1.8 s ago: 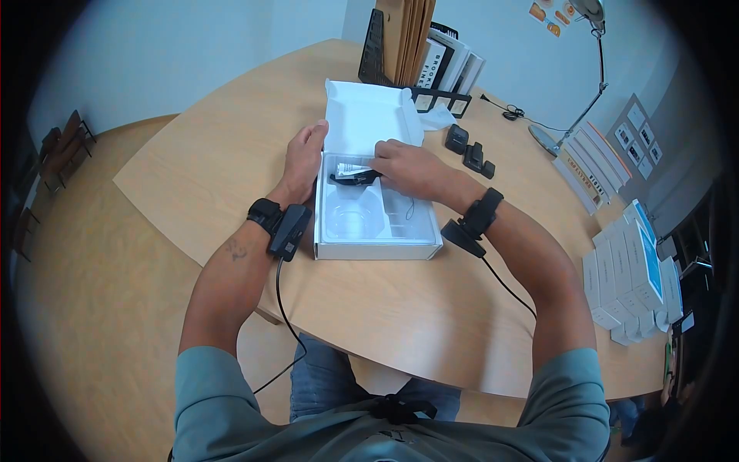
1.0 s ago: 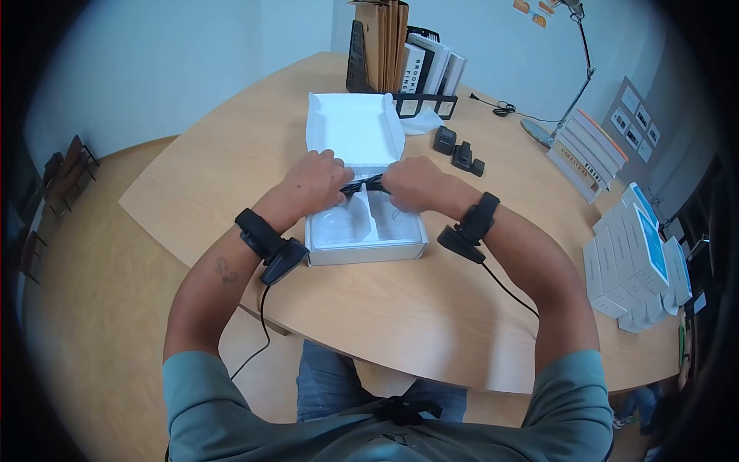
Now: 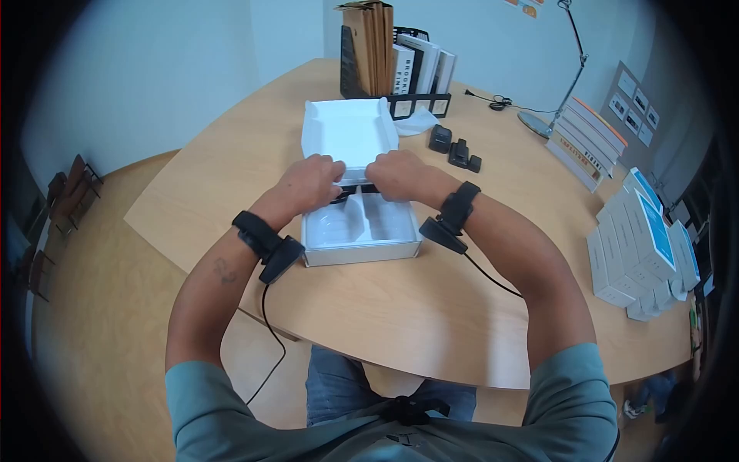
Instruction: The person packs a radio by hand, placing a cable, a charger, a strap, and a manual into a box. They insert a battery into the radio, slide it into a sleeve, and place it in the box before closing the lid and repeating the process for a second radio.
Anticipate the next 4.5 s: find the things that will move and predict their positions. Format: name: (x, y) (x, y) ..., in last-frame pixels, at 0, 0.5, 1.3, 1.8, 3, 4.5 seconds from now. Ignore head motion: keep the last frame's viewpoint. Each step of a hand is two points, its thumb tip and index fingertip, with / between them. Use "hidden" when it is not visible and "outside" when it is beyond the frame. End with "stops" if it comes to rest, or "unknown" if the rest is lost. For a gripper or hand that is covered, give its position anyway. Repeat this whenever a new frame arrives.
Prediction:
small black charger plug: (475, 164) (475, 164) (475, 162) (355, 199) (346, 227) (346, 227)
black handheld radio: (440, 140) (440, 140) (440, 140) (440, 140) (436, 142) (476, 188)
black radio battery with clip: (458, 154) (458, 154) (458, 154) (458, 154) hidden (497, 194)
left hand: (334, 188)/(331, 183) (340, 191)/(334, 188) (271, 146)/(277, 144) (298, 156)/(304, 155) (297, 156)/(302, 162) (488, 194)/(477, 174)
right hand: (385, 182)/(382, 182) (390, 182)/(389, 183) (473, 169)/(478, 153) (359, 213)/(359, 192) (429, 155)/(436, 135) (493, 210)/(498, 187)

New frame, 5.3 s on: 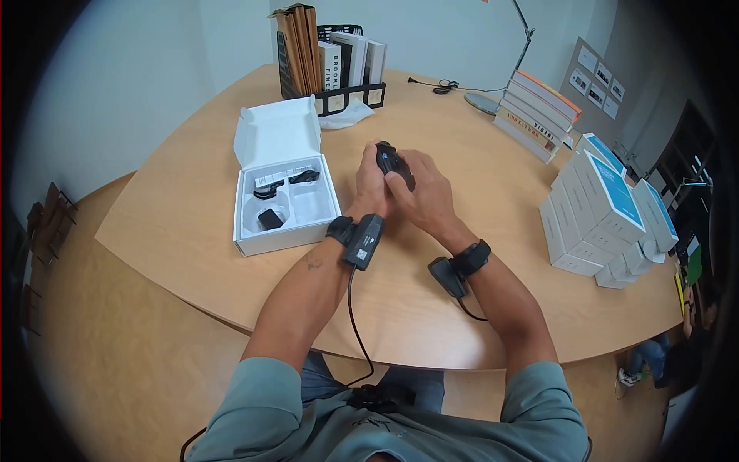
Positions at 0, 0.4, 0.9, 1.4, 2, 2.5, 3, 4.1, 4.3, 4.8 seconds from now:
black handheld radio: (389, 162) (382, 163) (377, 162) (399, 164) (397, 176) (398, 176) (394, 181) (446, 182) stops
translucent white plastic sleeve: (348, 114) (348, 114) (348, 114) (348, 114) (348, 114) (348, 114) (348, 114) (348, 114) (367, 108) (416, 131)
left hand: (369, 140)/(388, 148) (363, 148)/(382, 155) (356, 144)/(378, 150) (384, 152)/(407, 155) (382, 156)/(413, 159) (379, 148)/(410, 157) (372, 155)/(401, 163) (410, 132)/(395, 127) (370, 127)/(358, 119) (405, 144)/(406, 135)
right hand: (392, 175)/(402, 152) (391, 183)/(392, 166) (391, 189)/(389, 171) (401, 177)/(402, 161) (398, 182)/(402, 150) (399, 171)/(405, 144) (405, 176)/(402, 157) (454, 159)/(444, 164) stops

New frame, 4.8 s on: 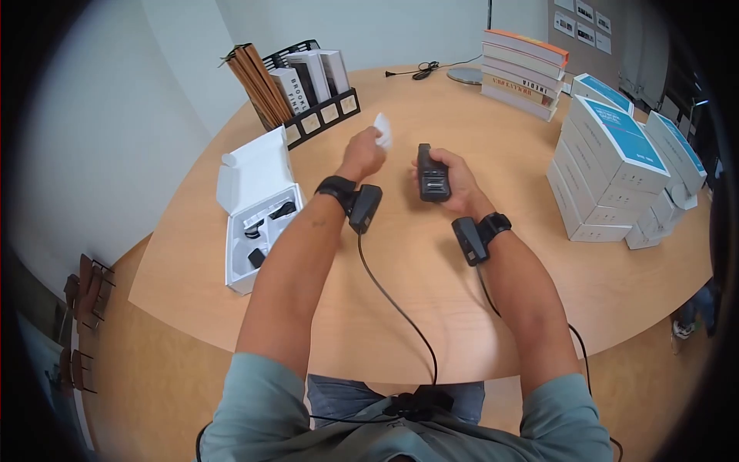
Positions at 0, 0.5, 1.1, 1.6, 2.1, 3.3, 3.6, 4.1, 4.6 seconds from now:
black handheld radio: (433, 177) (445, 186) (450, 174) (440, 165) (434, 197) (442, 214) (422, 161) (399, 171) (388, 176)
translucent white plastic sleeve: (382, 132) (382, 199) (378, 198) (364, 200) (360, 225) (355, 256) (367, 267) (355, 263) (349, 270)
left hand: (378, 148)/(378, 137) (372, 188)/(374, 172) (394, 213)/(352, 167) (372, 206)/(388, 199) (365, 201)/(397, 209) (363, 205)/(369, 206) (376, 217)/(379, 217) (376, 215)/(377, 211) (372, 204)/(375, 204)
right hand: (431, 148)/(420, 155) (440, 153)/(421, 160) (440, 141)/(428, 151) (430, 124)/(412, 137) (411, 168)/(397, 171) (417, 208)/(412, 203) (412, 127)/(399, 131) (404, 130)/(389, 137) (390, 141)/(380, 144)

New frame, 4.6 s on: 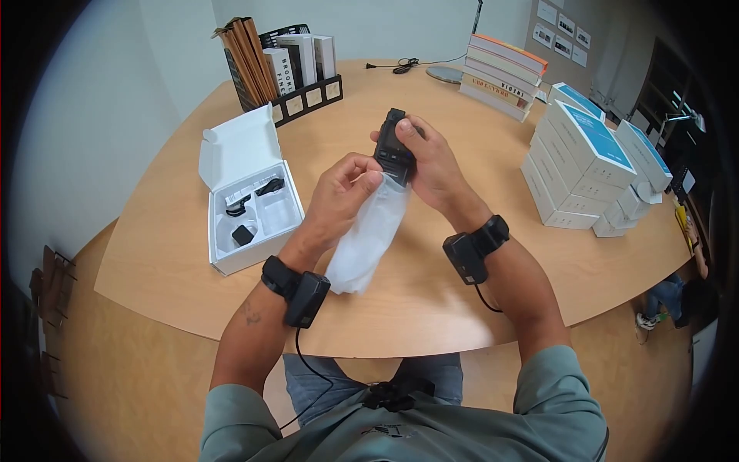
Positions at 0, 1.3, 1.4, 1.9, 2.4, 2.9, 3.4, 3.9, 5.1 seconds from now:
black handheld radio: (395, 151) (389, 158) (390, 159) (371, 162) (390, 165) (389, 170) (388, 176) (392, 179) (340, 166)
translucent white plastic sleeve: (368, 234) (371, 211) (379, 215) (346, 210) (367, 215) (368, 229) (372, 223) (369, 228) (341, 220)
left hand: (381, 176)/(382, 177) (373, 181)/(383, 189) (378, 182)/(386, 188) (359, 164)/(380, 173) (379, 174)/(395, 181) (378, 189)/(391, 181) (383, 188)/(366, 174) (398, 213)/(381, 185) (325, 158)/(350, 155)
right hand: (403, 118)/(387, 123) (389, 150)/(389, 143) (390, 149)/(389, 144) (387, 148)/(381, 156) (391, 140)/(399, 149) (394, 144)/(400, 152) (383, 158)/(400, 161) (381, 155)/(411, 159) (369, 188)/(371, 181)

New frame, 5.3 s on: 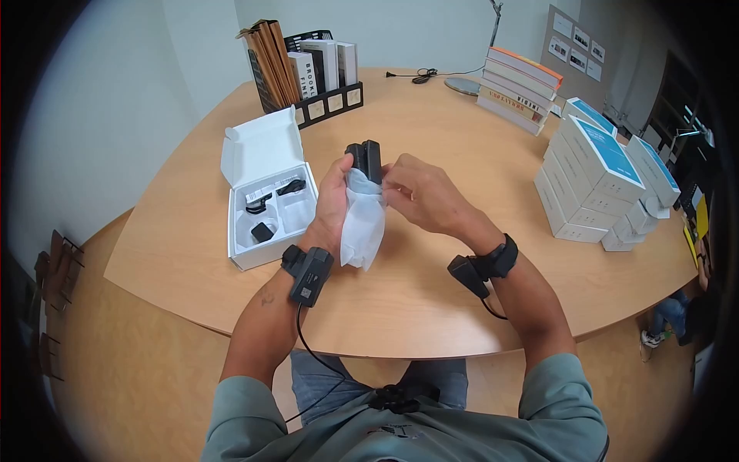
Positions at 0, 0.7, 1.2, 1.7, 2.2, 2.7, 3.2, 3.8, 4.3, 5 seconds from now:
black handheld radio: (364, 170) (365, 172) (368, 178) (379, 188) (381, 195) (383, 201) (395, 211) (396, 190) (403, 204) (337, 168)
translucent white plastic sleeve: (364, 221) (361, 224) (362, 231) (374, 236) (385, 232) (389, 225) (399, 228) (395, 201) (404, 201) (333, 161)
left hand: (348, 156)/(374, 157) (348, 152)/(378, 159) (349, 158)/(373, 165) (368, 165)/(394, 176) (372, 161)/(393, 175) (380, 167)/(386, 173) (371, 165)/(374, 165) (406, 181)/(408, 182) (422, 195)/(420, 183) (332, 125)/(336, 132)
right hand: (389, 195)/(391, 191) (390, 187)/(389, 187) (392, 193)/(397, 195) (396, 184)/(396, 154) (389, 187)/(388, 174) (399, 178)/(400, 182) (389, 186)/(383, 180) (411, 163)/(404, 155) (412, 150)/(413, 154) (336, 187)/(337, 155)

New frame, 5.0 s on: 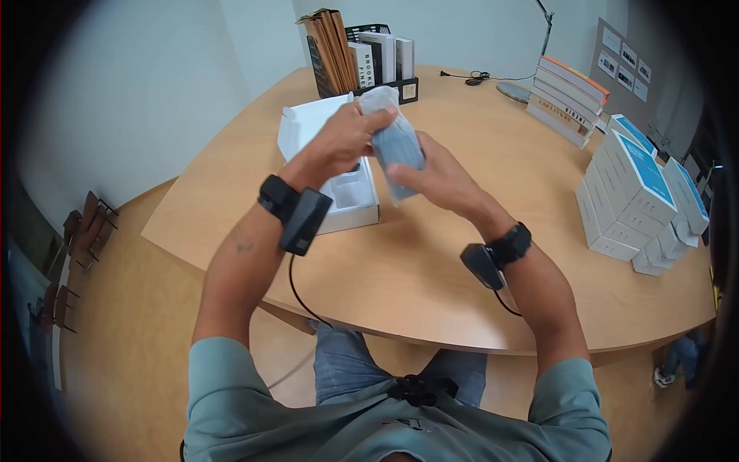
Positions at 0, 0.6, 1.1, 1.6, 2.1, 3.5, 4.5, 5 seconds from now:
white cardboard box with blue-printed lid: (337, 191) (337, 191) (337, 191) (337, 191) (337, 191) (327, 201) stops
black handheld radio: (396, 151) (348, 178) (348, 189) (349, 195) (350, 192) (350, 192) hidden hidden
translucent white plastic sleeve: (393, 144) (348, 175) (348, 187) (349, 194) (350, 190) (350, 190) hidden hidden
left hand: (396, 111)/(398, 118) (349, 151)/(346, 154) (353, 156)/(344, 161) (349, 171)/(343, 175) (272, 126)/(272, 134) (280, 155)/(278, 151) (281, 235)/(275, 200) (275, 230)/(278, 226)
right hand: (394, 167)/(396, 140) (359, 179)/(364, 153) (359, 195)/(363, 181) (360, 196)/(357, 171) (373, 128)/(373, 136) (364, 158)/(359, 145) (376, 203)/(366, 177) (373, 197)/(382, 200)

